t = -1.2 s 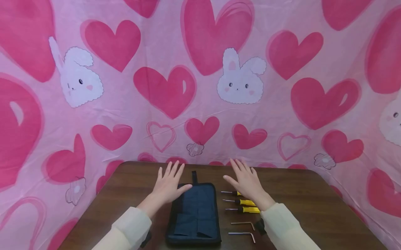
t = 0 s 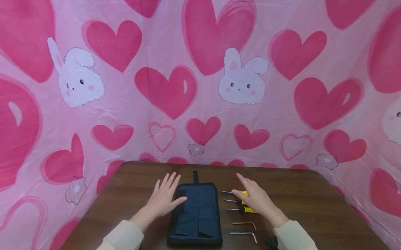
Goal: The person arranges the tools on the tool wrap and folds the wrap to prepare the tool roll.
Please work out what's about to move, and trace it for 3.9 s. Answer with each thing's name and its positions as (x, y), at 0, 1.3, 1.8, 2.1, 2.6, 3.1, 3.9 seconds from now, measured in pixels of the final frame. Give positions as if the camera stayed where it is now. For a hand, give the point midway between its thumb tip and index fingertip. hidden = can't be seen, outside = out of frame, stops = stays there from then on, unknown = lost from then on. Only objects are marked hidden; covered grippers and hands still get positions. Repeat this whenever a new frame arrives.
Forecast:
left hand: (182, 189) (180, 202) unknown
right hand: (235, 185) (238, 207) (239, 214) (240, 221) (243, 230) (246, 238) (247, 237)

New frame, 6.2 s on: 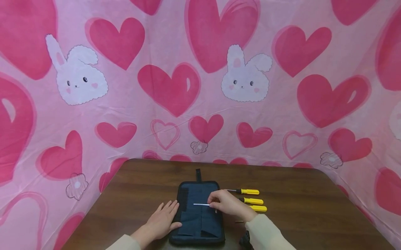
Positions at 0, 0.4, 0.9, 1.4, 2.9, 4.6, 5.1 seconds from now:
silver hex key: (207, 205) (203, 208) (199, 210) (196, 210) (191, 211) stops
right hand: (208, 208) (204, 211) (200, 214) (198, 214) (192, 213) (214, 208) (225, 209)

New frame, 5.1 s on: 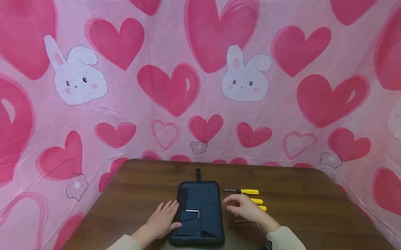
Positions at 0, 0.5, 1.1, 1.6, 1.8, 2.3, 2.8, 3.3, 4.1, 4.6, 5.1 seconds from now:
bronze hex key: (247, 221) (247, 221) (247, 221) (247, 221) (247, 221) (248, 222) (248, 223) (248, 222) (239, 208) (232, 199) (224, 194)
right hand: (225, 208) (235, 210) (245, 215) (249, 219) (250, 220) (253, 224) (253, 226) (253, 225) (243, 212) (237, 204) (229, 198)

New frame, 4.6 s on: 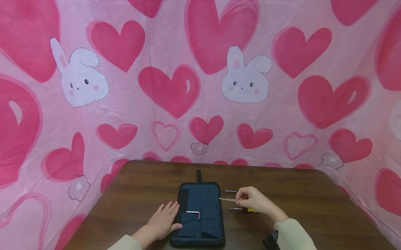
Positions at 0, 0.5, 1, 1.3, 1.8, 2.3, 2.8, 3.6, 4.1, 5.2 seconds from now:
bronze hex key: (232, 200) (224, 195) (215, 194) (211, 196) (205, 199) (200, 208) (198, 209) (199, 207) stops
right hand: (238, 205) (229, 200) (220, 198) (214, 199) (208, 203) (203, 211) (202, 212) (202, 210) stops

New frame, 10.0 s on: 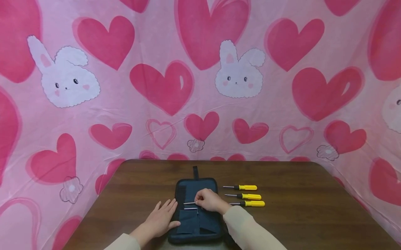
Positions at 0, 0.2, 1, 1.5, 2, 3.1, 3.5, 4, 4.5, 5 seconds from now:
right hand: (195, 206) (194, 206) (197, 207) (196, 207) (194, 208) (195, 206) (195, 206) (200, 200) (216, 193) (230, 189)

